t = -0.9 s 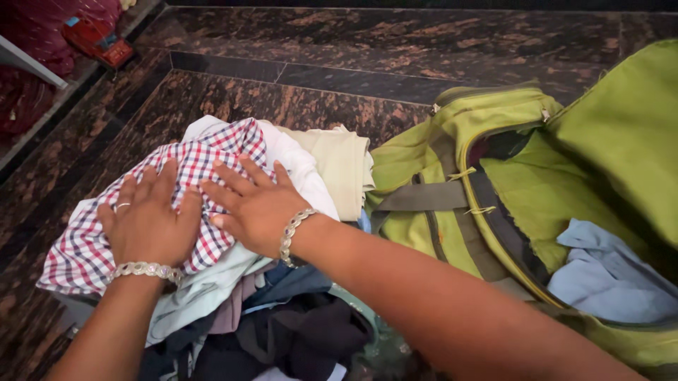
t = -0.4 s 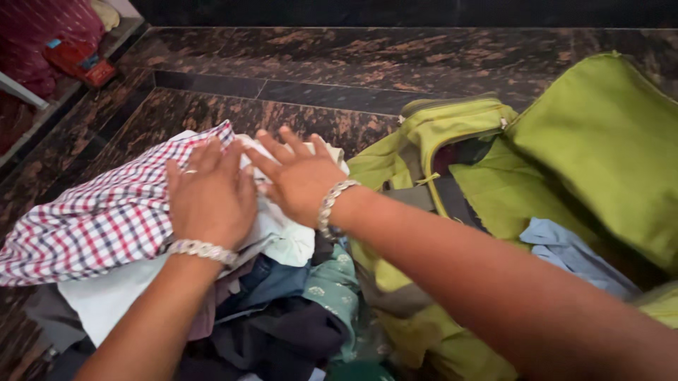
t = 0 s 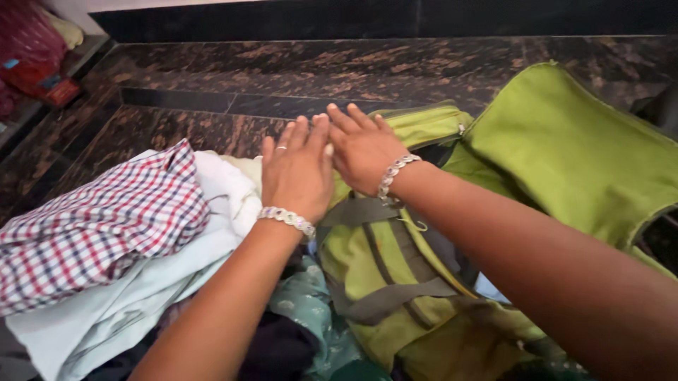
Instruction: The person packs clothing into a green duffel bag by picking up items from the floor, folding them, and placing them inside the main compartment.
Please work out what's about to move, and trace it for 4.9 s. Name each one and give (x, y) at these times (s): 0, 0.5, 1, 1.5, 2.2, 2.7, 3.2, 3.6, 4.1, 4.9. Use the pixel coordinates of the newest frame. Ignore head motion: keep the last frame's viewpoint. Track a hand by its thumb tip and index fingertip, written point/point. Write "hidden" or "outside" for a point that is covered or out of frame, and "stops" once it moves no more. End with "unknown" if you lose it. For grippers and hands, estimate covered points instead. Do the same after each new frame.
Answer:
dark gray folded garment: (445, 252) (445, 252) (445, 252) (445, 252) (445, 252) (445, 252) (445, 252) (457, 232) (449, 235) (450, 220)
left hand: (328, 149)/(320, 117) (396, 169)/(395, 137) (417, 182)/(424, 149) (413, 205)/(431, 170) (425, 229)/(439, 195) (435, 227)/(445, 196) (417, 229)/(417, 230) (409, 230)/(408, 229) (407, 229)/(406, 229) (399, 219)/(401, 222)
right hand: (333, 158)/(324, 121) (398, 173)/(388, 132) (419, 186)/(411, 151) (418, 223)/(413, 195) (424, 238)/(422, 208) (422, 250)/(415, 227) (425, 224)/(439, 226) (416, 224)/(447, 219) (413, 234)/(438, 225) (404, 221)/(421, 221)

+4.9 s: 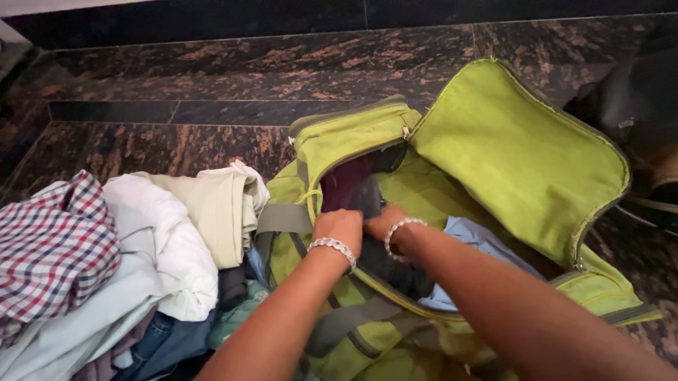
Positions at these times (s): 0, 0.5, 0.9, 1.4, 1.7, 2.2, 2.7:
dark gray folded garment: (373, 235) (410, 225) (403, 219) (402, 191) hidden (431, 128) (343, 76)
left hand: (351, 224)/(354, 226) (356, 236)/(355, 211) (392, 246)/(343, 190) (360, 190)/(353, 160) (381, 178)/(376, 128) (381, 159)/(373, 90) (343, 136)/(338, 38)
right hand: (359, 224)/(379, 221) (381, 197)/(385, 205) (378, 165)/(360, 201) (393, 168)/(377, 199) (385, 148)/(365, 185) (385, 94)/(365, 100) (340, 39)/(324, 36)

